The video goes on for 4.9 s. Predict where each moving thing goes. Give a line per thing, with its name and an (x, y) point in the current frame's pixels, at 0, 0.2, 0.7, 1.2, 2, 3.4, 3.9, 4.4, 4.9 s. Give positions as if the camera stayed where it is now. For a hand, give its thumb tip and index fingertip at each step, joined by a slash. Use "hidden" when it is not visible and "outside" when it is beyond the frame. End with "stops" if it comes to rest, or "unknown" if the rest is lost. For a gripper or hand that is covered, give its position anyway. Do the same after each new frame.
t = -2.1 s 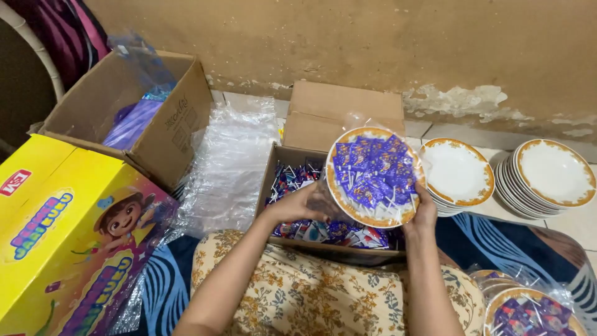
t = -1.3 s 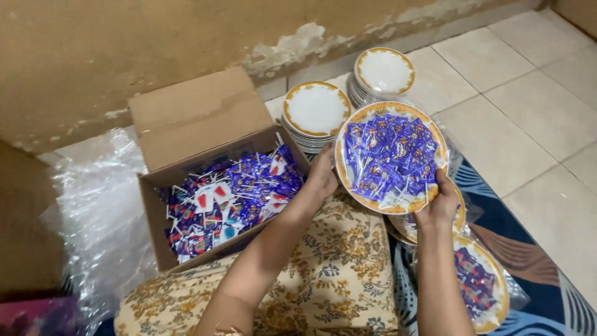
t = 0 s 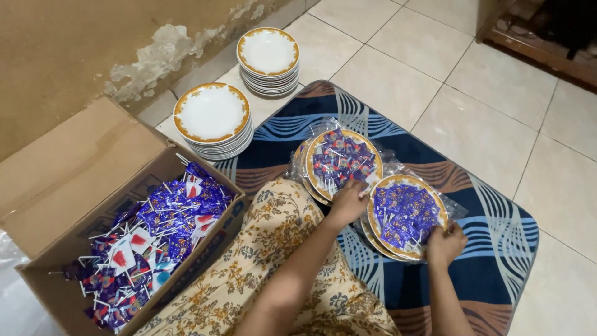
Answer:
plastic-wrapped plate of purple lollipops: (407, 216) (407, 214) (400, 202) hidden hidden hidden hidden hidden hidden
white plate with gold rim: (212, 113) (212, 113) (212, 113) (221, 111) (128, 143) (44, 203) stops
clear plastic bag: hidden hidden hidden hidden hidden outside outside (125, 270) (134, 239)
left hand: (369, 200)/(370, 188) (331, 160)/(333, 144) (215, 126)/(202, 125) (212, 120)/(206, 122) (113, 180)/(106, 180) outside outside (47, 318)/(27, 295) (66, 307)/(100, 300)
right hand: (438, 227)/(452, 223) (439, 217)/(447, 206) (301, 123)/(298, 116) (243, 121)/(261, 109) (153, 150)/(176, 143) (96, 250)/(102, 251) (101, 229)/(105, 237) (142, 232)/(130, 215) (153, 203)/(146, 177)

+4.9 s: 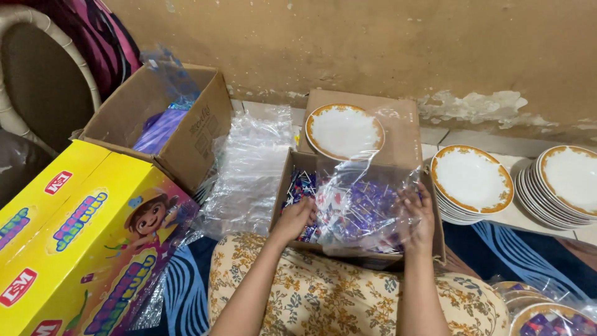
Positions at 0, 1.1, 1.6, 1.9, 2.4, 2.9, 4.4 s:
white plate with gold rim: (345, 132) (347, 135) (383, 187) (361, 195) (362, 172) (366, 164) (367, 145)
clear plastic bag: (367, 205) (302, 109) (324, 117) (340, 126) (352, 128) (360, 133) (377, 137)
left hand: (312, 201)/(318, 214) (293, 135)/(292, 137) (294, 136)/(298, 141) (324, 151)/(324, 154) (333, 164)/(330, 158) (341, 171)/(342, 167) (321, 174)/(319, 169)
right hand: (405, 202)/(420, 183) (361, 156)/(364, 162) (421, 201)/(424, 191) (400, 202)/(401, 196) (394, 194)/(398, 195) (391, 190)/(397, 191) (406, 185)/(409, 189)

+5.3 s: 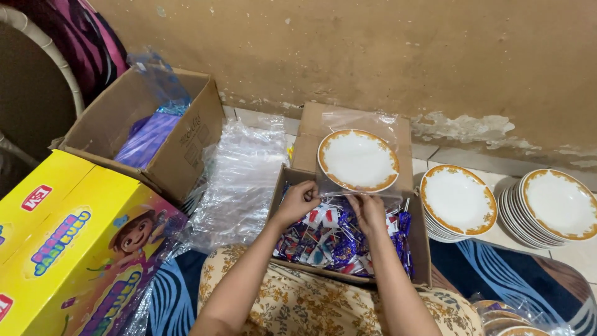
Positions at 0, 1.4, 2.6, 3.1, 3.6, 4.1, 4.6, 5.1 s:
clear plastic bag: (359, 157) (348, 161) (351, 171) (355, 169) stops
left hand: (316, 202)/(314, 199) (304, 216)/(302, 208) (304, 209)/(305, 205) (320, 189)/(321, 184) (319, 211)/(323, 210) (314, 163)/(317, 168) (334, 199)/(323, 164) (311, 193)/(313, 181)
right hand: (360, 188)/(363, 186) (336, 191)/(334, 189) (392, 216)/(392, 211) (382, 225)/(388, 223) (400, 199)/(400, 199) (388, 197)/(396, 212) (377, 202)/(393, 195) (401, 209)/(406, 198)

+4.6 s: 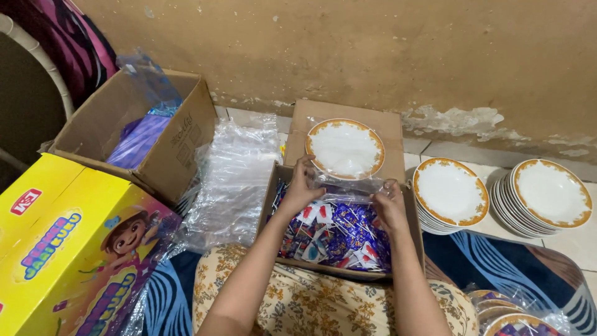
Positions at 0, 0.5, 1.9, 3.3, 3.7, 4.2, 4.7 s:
left hand: (326, 192)/(314, 159) (303, 187)/(305, 175) (312, 158)/(310, 168) (301, 187)/(308, 175) (306, 167)/(308, 165) (303, 160)/(302, 165) (318, 174)/(326, 169)
right hand: (368, 195)/(384, 187) (392, 201)/(396, 190) (392, 175)/(397, 187) (388, 176)/(384, 176) (373, 176)/(381, 187) (385, 171)/(385, 176) (357, 178)/(354, 173)

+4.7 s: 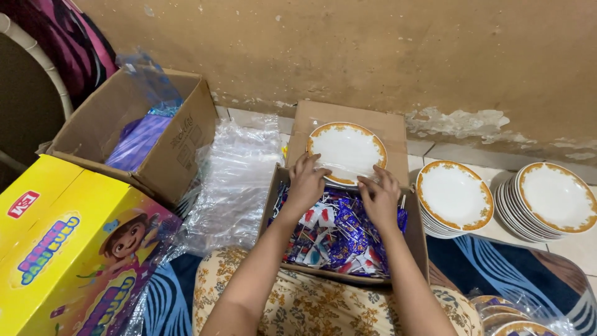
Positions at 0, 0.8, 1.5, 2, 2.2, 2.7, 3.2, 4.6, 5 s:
purple-wrapped lollipop: hidden hidden (375, 213) (347, 175) (345, 172) (349, 148) (347, 142) (361, 134) (361, 134)
purple-wrapped lollipop: hidden hidden (295, 206) (295, 203) (294, 202) (295, 203) (295, 203) (347, 167) (343, 161)
left hand: (321, 180)/(329, 174) (318, 236)/(316, 209) (300, 212)/(298, 205) (297, 209)/(294, 196) (294, 210)/(289, 190) (294, 208)/(295, 194) (297, 208)/(293, 194) (352, 179)/(342, 166) (354, 179)/(342, 169)
right hand: (360, 184)/(358, 179) (342, 241)/(346, 217) (384, 201)/(381, 205) (364, 189)/(364, 191) (348, 190)/(350, 184) (329, 165)/(342, 166) (330, 159)/(343, 168) (357, 236)/(352, 229) (358, 237)/(356, 225)

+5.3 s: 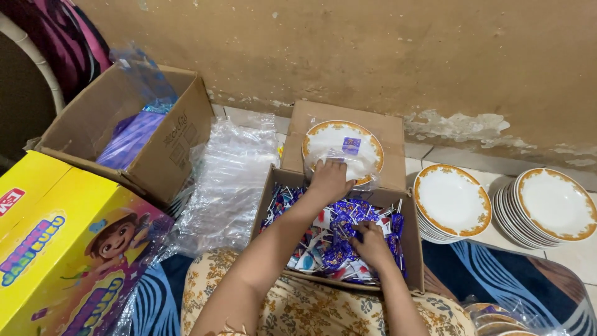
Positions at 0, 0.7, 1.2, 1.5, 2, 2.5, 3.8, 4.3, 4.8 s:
purple-wrapped lollipop: (335, 161) (331, 144) stops
purple-wrapped lollipop: hidden hidden hidden hidden hidden hidden (362, 233) (357, 181) (346, 170)
left hand: (355, 181)/(341, 168) (344, 169)/(332, 167) (356, 173)/(350, 169) (355, 174)/(352, 167) (359, 179)/(352, 173) (357, 174)/(343, 167) (294, 211)/(293, 213) (287, 218)/(287, 217) (286, 221)/(287, 213)
right hand: (351, 241)/(353, 229) (376, 218)/(379, 215) (375, 219)/(377, 215) (375, 221)/(377, 215) (377, 221)/(380, 213) (376, 217)/(381, 216) (361, 234)/(360, 229) (366, 202)/(368, 200) (354, 185)/(351, 179)

